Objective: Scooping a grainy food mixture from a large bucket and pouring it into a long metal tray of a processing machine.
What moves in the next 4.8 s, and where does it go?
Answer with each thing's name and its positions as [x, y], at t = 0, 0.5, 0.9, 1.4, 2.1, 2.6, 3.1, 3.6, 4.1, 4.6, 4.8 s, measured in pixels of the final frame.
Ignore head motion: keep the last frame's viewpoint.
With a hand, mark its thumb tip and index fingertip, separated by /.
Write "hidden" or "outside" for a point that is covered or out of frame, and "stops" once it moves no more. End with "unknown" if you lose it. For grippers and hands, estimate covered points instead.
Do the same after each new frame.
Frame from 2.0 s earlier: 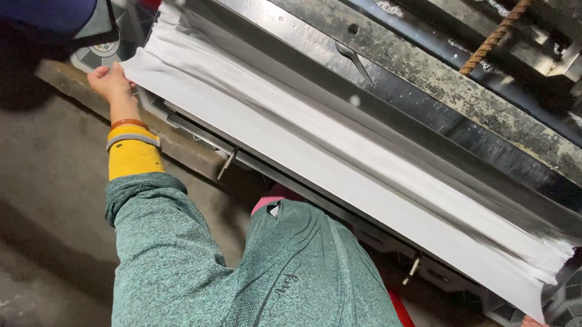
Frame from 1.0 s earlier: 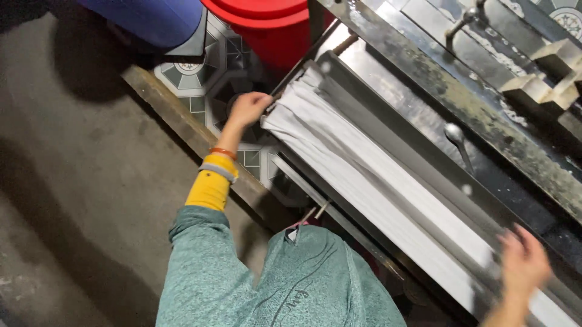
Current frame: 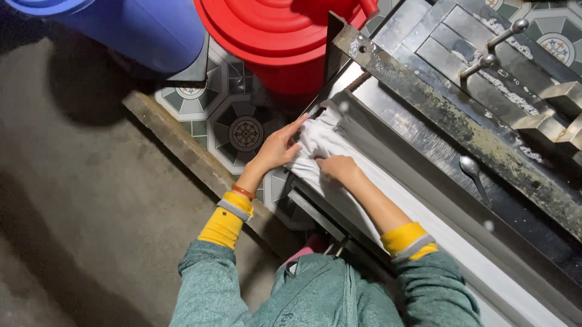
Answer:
white cloth liner: [427, 232] [437, 252] [428, 249] [452, 259] [464, 273] [448, 260] [427, 223] stops
red bucket lid: [277, 16] [277, 16] [277, 16] [277, 16] [277, 16] [277, 16] [277, 16] [277, 16] [277, 16] [277, 16] outside
red plastic scoop: [364, 5] [364, 5] [364, 5] [364, 5] [364, 5] [364, 5] [364, 5] [364, 5] [364, 5] [364, 5] outside
ribbed metal rod: [327, 100] [327, 100] [327, 100] [327, 100] [327, 100] [327, 100] [327, 100] [297, 131] [289, 128] [277, 81] hidden
left hand: [300, 148]/[306, 114] [288, 142]/[289, 117] [296, 146]/[296, 122] [450, 231]/[468, 215] [447, 247]/[470, 232] [392, 234]/[400, 217] [271, 178]/[266, 161] [262, 168]/[260, 158] [267, 168]/[266, 149] [223, 77]/[230, 47] [243, 58]/[256, 35]
right hand: [319, 169]/[320, 167] [321, 168]/[316, 165] [512, 287]/[522, 267] outside outside outside unknown

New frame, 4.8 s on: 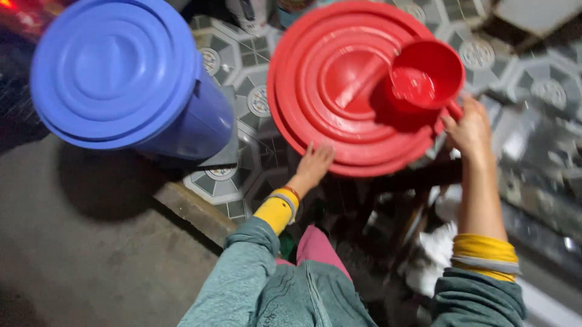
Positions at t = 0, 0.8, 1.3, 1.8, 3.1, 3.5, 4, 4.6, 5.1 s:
red bucket lid: [356, 84] [345, 74] [139, 33] [99, 53] [109, 99] stops
red plastic scoop: [425, 77] [460, 59] [413, 119] [339, 132] [316, 168] [298, 180] [291, 193] [300, 183] [385, 233]
left hand: [320, 170]/[336, 151] [304, 148]/[322, 128] [176, 120]/[167, 86] [185, 125]/[175, 99] [234, 187]/[234, 190] [232, 199]/[231, 204] [236, 206]/[238, 205] [238, 203]/[231, 206] [251, 186]/[235, 170]
right hand: [444, 116]/[459, 106] [455, 107]/[456, 103] [364, 150]/[375, 149] [306, 156]/[318, 158] [314, 187]/[319, 184] [290, 195]/[296, 191] [288, 199]/[295, 202] [316, 209]/[315, 207] [402, 315]/[407, 318]

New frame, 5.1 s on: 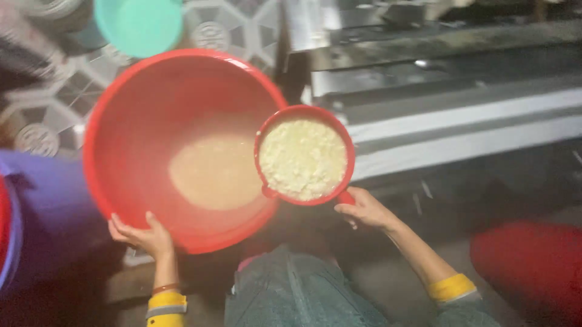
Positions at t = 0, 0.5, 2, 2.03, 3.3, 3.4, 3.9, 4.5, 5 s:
red plastic scoop: [305, 156] [462, 120] [477, 108] [475, 107] [207, 143] [212, 149] [201, 145] [186, 146] [208, 151]
left hand: [150, 215]/[117, 215] [276, 169]/[263, 152] [266, 175]/[254, 158] [265, 175]/[253, 159] [133, 171]/[95, 157] [132, 171]/[95, 157] [117, 169]/[91, 159] [121, 171]/[93, 158] [121, 175]/[90, 163]
right hand: [332, 209]/[337, 208] [464, 177]/[469, 179] [481, 159]/[489, 161] [479, 159]/[488, 161] [205, 164]/[207, 166] [202, 166]/[206, 168] [186, 165]/[190, 166] [201, 172]/[205, 173] [233, 194]/[242, 195]

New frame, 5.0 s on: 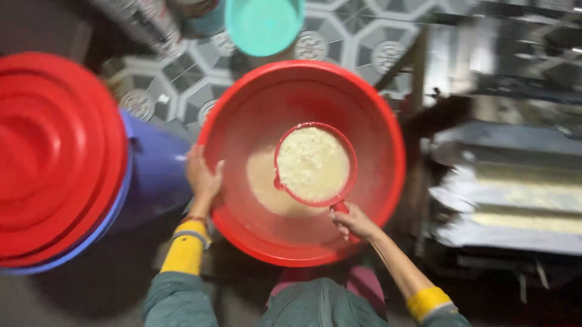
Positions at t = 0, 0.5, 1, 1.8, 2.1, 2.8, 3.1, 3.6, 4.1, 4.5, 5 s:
red plastic scoop: [315, 165] [552, 229] outside outside outside outside outside outside outside [329, 104] [302, 134]
left hand: [222, 163]/[202, 145] [343, 179]/[341, 160] [451, 165]/[453, 151] [424, 157]/[414, 155] [434, 159]/[427, 149] [421, 178]/[422, 163] [426, 191]/[428, 176] [428, 195]/[431, 181] [286, 179]/[279, 166] [229, 167]/[215, 144] [237, 159]/[218, 132]
right hand: [328, 214]/[336, 218] [540, 300]/[555, 317] outside outside outside outside outside outside outside [351, 153]/[356, 149] [325, 140]/[321, 132]

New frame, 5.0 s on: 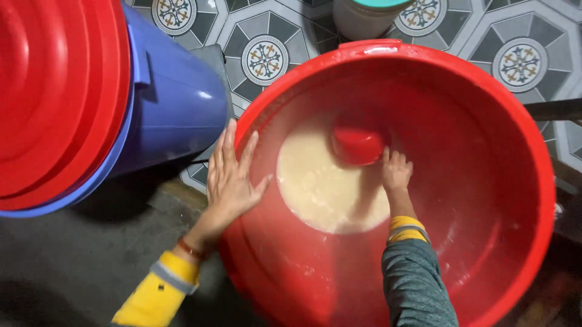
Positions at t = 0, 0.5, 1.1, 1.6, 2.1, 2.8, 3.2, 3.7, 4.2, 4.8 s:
red plastic scoop: [360, 138] [361, 142] [362, 143] outside outside outside outside outside outside outside
left hand: [270, 179]/[255, 134] [275, 169]/[258, 140] [266, 174]/[255, 139] [268, 171]/[264, 139] outside outside outside/[579, 282] outside outside outside
right hand: [387, 159]/[386, 147] [353, 170]/[353, 174] [355, 197]/[355, 197] outside outside outside outside outside outside outside

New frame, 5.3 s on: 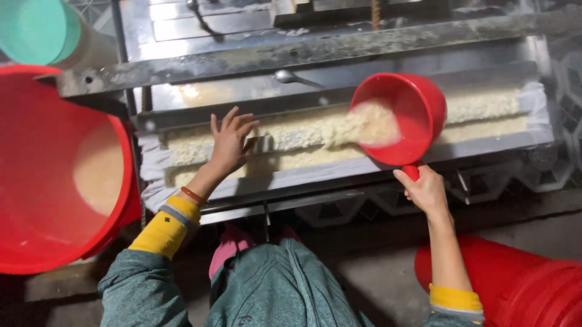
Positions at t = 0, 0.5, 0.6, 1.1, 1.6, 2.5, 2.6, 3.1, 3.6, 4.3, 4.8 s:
red plastic scoop: [398, 118] [335, 123] [324, 125] [228, 101] [113, 184] [141, 197] [132, 200] [45, 209] [126, 180] [256, 141] [295, 133]
left hand: [254, 140]/[258, 125] [169, 164]/[165, 150] [149, 169]/[144, 156] [18, 231]/[8, 221] [23, 225]/[13, 221] [6, 226]/outside outside outside [29, 181]/[14, 170] [163, 119]/[164, 109] [162, 115]/[167, 111]
right hand: [397, 172]/[407, 181] [354, 179]/[369, 178] [351, 182]/[362, 175] [252, 142]/[261, 149] [136, 177]/[140, 173] [155, 184]/[161, 182] [151, 186]/[157, 183] [84, 202]/[90, 200] [149, 237]/[154, 242] [262, 203]/[265, 210] [297, 195]/[302, 195]

